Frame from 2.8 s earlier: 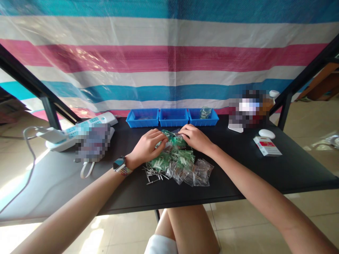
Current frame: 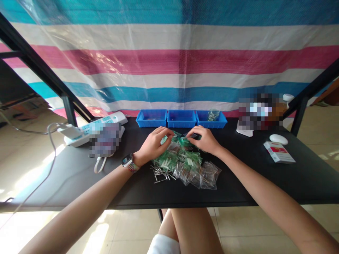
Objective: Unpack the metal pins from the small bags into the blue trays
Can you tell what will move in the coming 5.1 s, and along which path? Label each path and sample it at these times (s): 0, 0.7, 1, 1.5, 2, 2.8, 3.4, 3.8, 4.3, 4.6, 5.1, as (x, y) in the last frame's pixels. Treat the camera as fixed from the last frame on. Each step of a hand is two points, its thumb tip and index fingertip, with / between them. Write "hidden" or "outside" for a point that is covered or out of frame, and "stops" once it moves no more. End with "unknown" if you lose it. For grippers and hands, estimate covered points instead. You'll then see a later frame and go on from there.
small clear zip bag: (179, 134) (174, 128) (149, 115) hidden hidden hidden hidden hidden hidden hidden hidden
small clear zip bag: hidden hidden hidden (191, 135) (182, 137) (180, 142) (147, 113) hidden hidden hidden hidden
small green bag of pins: hidden hidden (201, 146) (201, 146) hidden hidden (203, 144) (201, 142) (190, 137) (183, 142) (181, 137)
left hand: (171, 137)/(174, 138) (170, 131)/(170, 129) (149, 116)/(144, 113) (146, 117)/(145, 109) (177, 144)/(182, 139) (173, 141)/(180, 139) (146, 115)/(144, 113) (146, 118)/(143, 111) (170, 137)/(175, 124) (178, 146)/(183, 141) (175, 139)/(177, 126)
right hand: (188, 137)/(188, 139) (189, 132)/(185, 131) (196, 132)/(195, 132) (195, 134)/(193, 136) (187, 137)/(186, 134) (186, 140)/(185, 144) (206, 151)/(201, 140) (203, 147)/(201, 139) (191, 134)/(198, 141) (184, 139)/(187, 149) (183, 141)/(186, 142)

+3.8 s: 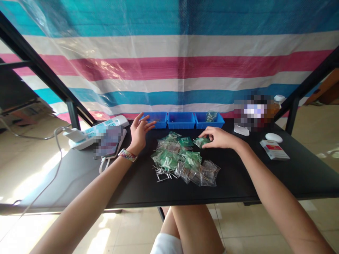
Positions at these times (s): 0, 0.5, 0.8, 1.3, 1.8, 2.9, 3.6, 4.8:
small green bag of pins: (201, 142) (190, 137) (183, 142) (182, 137) (182, 141) (211, 116) (212, 121) hidden
small green bag of pins: hidden hidden hidden hidden hidden (203, 141) (203, 141) (203, 134)
left hand: (147, 120)/(144, 114) (171, 138)/(176, 125) (178, 145)/(183, 140) (176, 139)/(177, 127) (176, 141)/(178, 139) (175, 141)/(178, 139) (177, 145)/(181, 143) (176, 144)/(179, 143)
right hand: (203, 147)/(200, 139) (191, 134)/(198, 141) (184, 139)/(187, 148) (184, 141)/(186, 142) (186, 139)/(187, 142) (209, 120)/(210, 114) (209, 124)/(206, 121) (206, 133)/(201, 134)

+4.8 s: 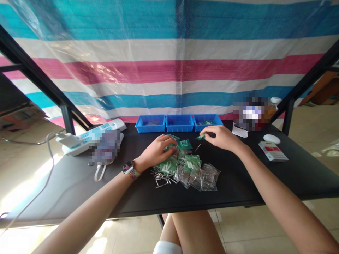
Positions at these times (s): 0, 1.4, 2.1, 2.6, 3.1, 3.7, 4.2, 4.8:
small green bag of pins: (202, 137) (178, 142) (218, 107) (206, 122) hidden hidden hidden hidden
small green bag of pins: (185, 145) (185, 145) (185, 145) (185, 145) (183, 140) (180, 139) (183, 139) (225, 107)
left hand: (174, 148)/(178, 146) (174, 144)/(176, 142) (171, 142)/(173, 141) (170, 145)/(175, 143) (171, 145)/(176, 141) (174, 143)/(177, 141) (171, 138)/(173, 142) (172, 143)/(175, 138)
right hand: (205, 135)/(200, 137) (183, 139)/(178, 138) (217, 111)/(215, 109) (191, 141)/(188, 140) (188, 138)/(185, 141) (185, 134)/(181, 135) (185, 137)/(184, 137) (224, 114)/(220, 111)

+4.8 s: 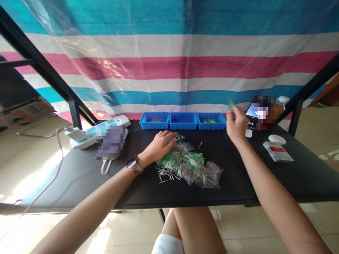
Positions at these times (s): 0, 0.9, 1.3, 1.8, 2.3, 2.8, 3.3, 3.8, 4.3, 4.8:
small green bag of pins: (230, 106) (209, 120) hidden hidden hidden hidden hidden hidden hidden hidden
small green bag of pins: (179, 138) (179, 140) (183, 137) (181, 137) (218, 108) (208, 120) (208, 120) hidden hidden hidden
small green bag of pins: hidden hidden hidden hidden (170, 144) (170, 144) (166, 139) (170, 138) (186, 138) (182, 140)
left hand: (175, 140)/(179, 135) (175, 140)/(178, 139) (175, 141)/(182, 132) (181, 142)/(178, 144) (173, 136)/(173, 134) (173, 143)/(178, 142) (174, 139)/(176, 137) (170, 129)/(168, 128) (178, 136)/(178, 133) (179, 142)/(183, 138)
right hand: (228, 112)/(225, 110) (184, 143)/(179, 139) (186, 133)/(182, 127) (185, 139)/(183, 136) (222, 110)/(221, 107) (208, 122)/(210, 111) (198, 132)/(194, 124) (192, 137)/(185, 127) (186, 140)/(181, 137) (186, 141)/(180, 135)

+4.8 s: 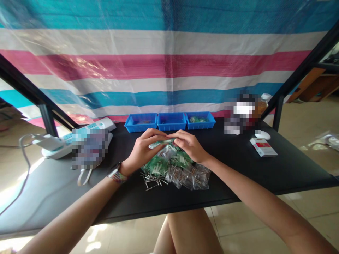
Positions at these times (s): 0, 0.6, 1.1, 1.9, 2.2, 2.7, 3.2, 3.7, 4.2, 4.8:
small green bag of pins: (167, 143) (176, 129) (195, 120) stops
small clear zip bag: (184, 145) (184, 145) (184, 145) (180, 144) (172, 144) (167, 139) (155, 126) (137, 120) hidden hidden
metal pin: hidden hidden hidden hidden hidden hidden hidden (186, 143) (179, 134) (168, 140)
left hand: (166, 144)/(169, 140) (162, 137)/(162, 135) (161, 137)/(162, 137) (167, 150)/(173, 144) (168, 148)/(174, 139) (164, 141)/(165, 141) (154, 130)/(156, 131) (139, 121)/(136, 117) (154, 132)/(154, 126) (163, 143)/(162, 144)
right hand: (172, 142)/(166, 137) (179, 131)/(180, 130) (200, 119)/(200, 110) (182, 142)/(178, 136) (175, 143)/(173, 134) (171, 143)/(172, 142) (179, 136)/(179, 140) (189, 146)/(186, 145) (183, 134)/(184, 133) (172, 142)/(176, 140)

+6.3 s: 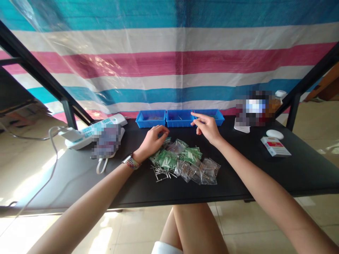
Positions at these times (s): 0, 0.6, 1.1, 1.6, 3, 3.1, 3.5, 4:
metal pin: hidden (197, 145) (190, 136) (178, 138) (179, 137) (179, 137) (178, 137) hidden
left hand: (168, 133)/(169, 134) (168, 138)/(171, 138) (172, 139)/(174, 136) (176, 141)/(181, 134) (174, 138)/(174, 141) (175, 139)/(175, 140) (174, 137)/(173, 140) (170, 134)/(170, 138)
right hand: (193, 120)/(191, 117) (201, 146)/(197, 146) (192, 134)/(194, 135) (180, 144)/(182, 140) (181, 137)/(184, 137) (181, 135)/(183, 137) (180, 138)/(183, 137) (192, 121)/(191, 115)

